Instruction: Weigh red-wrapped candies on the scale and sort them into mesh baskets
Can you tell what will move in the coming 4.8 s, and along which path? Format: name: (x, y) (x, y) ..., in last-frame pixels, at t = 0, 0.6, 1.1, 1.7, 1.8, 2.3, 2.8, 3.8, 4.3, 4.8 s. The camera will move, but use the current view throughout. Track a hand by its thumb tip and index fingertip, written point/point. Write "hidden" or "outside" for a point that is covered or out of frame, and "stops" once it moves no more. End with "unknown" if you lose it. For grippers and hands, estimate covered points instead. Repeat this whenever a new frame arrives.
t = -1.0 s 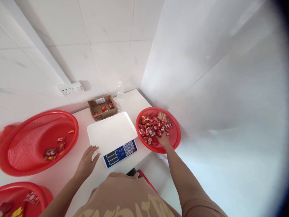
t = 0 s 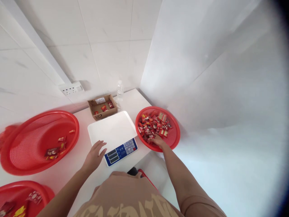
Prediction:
red candy with white round emblem: hidden (146, 127) (107, 133) (106, 136) stops
dark red candy with round picture: hidden hidden (123, 134) (129, 132) (127, 133) (120, 139) stops
left hand: (105, 149)/(106, 144) (112, 148)/(113, 143) (109, 132)/(110, 135) (109, 142)/(109, 135) (111, 145)/(113, 137) (109, 146)/(111, 137) (108, 151)/(108, 141) (103, 171)/(105, 162) (116, 161)/(117, 154) (118, 161)/(119, 154)

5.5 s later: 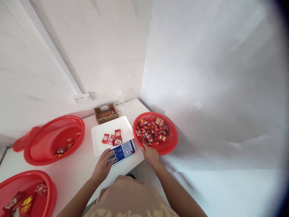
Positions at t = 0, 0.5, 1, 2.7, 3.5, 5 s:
right hand: (142, 148)/(143, 144) (142, 148)/(143, 144) (144, 144)/(144, 142) (156, 136)/(157, 132) (156, 141)/(156, 135) (151, 136)/(151, 135)

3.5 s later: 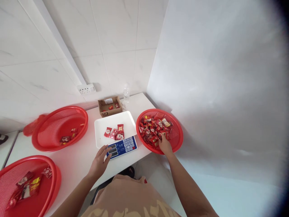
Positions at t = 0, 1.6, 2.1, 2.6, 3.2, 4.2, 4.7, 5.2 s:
red candy with white dots: (114, 133) (114, 133) (114, 133) (114, 133) (114, 133) (114, 133) (112, 135) (108, 143)
left hand: (110, 155)/(111, 149) (111, 150)/(113, 144) (78, 146)/(71, 140) (48, 166)/(34, 160) (79, 143)/(73, 139) (115, 143)/(116, 136) (111, 142)/(114, 138) (107, 146)/(107, 140)
right hand: (160, 139)/(159, 133) (155, 134)/(154, 132) (151, 136)/(153, 130) (141, 143)/(142, 138) (140, 143)/(140, 137) (120, 145)/(118, 138) (120, 140)/(118, 138) (153, 134)/(152, 132)

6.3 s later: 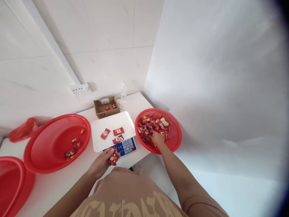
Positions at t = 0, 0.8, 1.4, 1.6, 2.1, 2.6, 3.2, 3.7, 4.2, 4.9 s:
red candy with white dots: (113, 158) (111, 157) (111, 157) (110, 158) (115, 146) (109, 136) stops
dark red wrapped candy: hidden (123, 137) (123, 137) (123, 137) (105, 147) (103, 150) (108, 153) (108, 158) (117, 158) (118, 160)
left hand: (114, 149)/(114, 151) (112, 150)/(113, 150) (113, 149)/(114, 149) (114, 150)/(115, 150) (104, 145)/(105, 146) (102, 146)/(103, 148) (105, 149)/(106, 151) (109, 150)/(110, 152) (118, 152)/(116, 155) (117, 152)/(117, 157)
right hand: (151, 136)/(151, 133) (131, 133)/(131, 128) (113, 145)/(113, 142) (113, 147)/(111, 151) (117, 143)/(120, 142) (123, 138)/(121, 134) (125, 139)/(121, 137) (125, 140)/(120, 137) (119, 155)/(119, 155) (119, 159)/(122, 163)

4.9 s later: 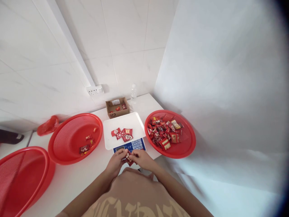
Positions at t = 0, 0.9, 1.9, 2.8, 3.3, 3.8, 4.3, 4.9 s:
dark red wrapped candy: (129, 158) (133, 150) (133, 148) (124, 151) (123, 153) (125, 151) (125, 152) (124, 154)
left hand: (128, 149)/(128, 154) (134, 148)/(132, 151) (131, 147)/(129, 151) (124, 149)/(122, 146) (124, 149)/(122, 149) (126, 149)/(124, 148) (126, 149)/(124, 149) (125, 151)/(124, 151)
right hand: (130, 156)/(132, 161) (135, 145)/(135, 147) (137, 145)/(138, 149) (158, 132)/(156, 132) (154, 139)/(155, 135) (169, 132)/(169, 133) (160, 134)/(160, 135) (156, 144)/(155, 135)

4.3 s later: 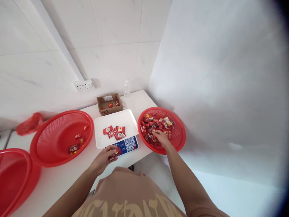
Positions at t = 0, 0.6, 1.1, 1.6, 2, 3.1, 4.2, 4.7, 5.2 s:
red mesh basket with few candies: (62, 138) (62, 138) (62, 138) (62, 138) (62, 138) (62, 138) (59, 148) stops
red candy with white round emblem: (107, 130) (107, 130) (107, 130) (107, 130) (107, 130) (107, 130) (107, 130) (109, 131) (95, 128)
red candy with white dots: (112, 133) (112, 133) (112, 133) (112, 133) (112, 133) (112, 133) (112, 133) (113, 134) (94, 130)
left hand: (117, 149)/(116, 148) (116, 151)/(115, 150) (115, 152)/(113, 151) (116, 153)/(114, 151) (116, 153)/(114, 152) (119, 155)/(118, 152) (92, 150)/(88, 144) (112, 136)/(115, 130) (94, 131)/(96, 127)
right hand: (152, 132)/(152, 133) (149, 141)/(147, 132) (148, 136)/(149, 135) (152, 132)/(154, 134) (152, 132)/(153, 134) (155, 134)/(155, 129) (144, 144)/(145, 138) stops

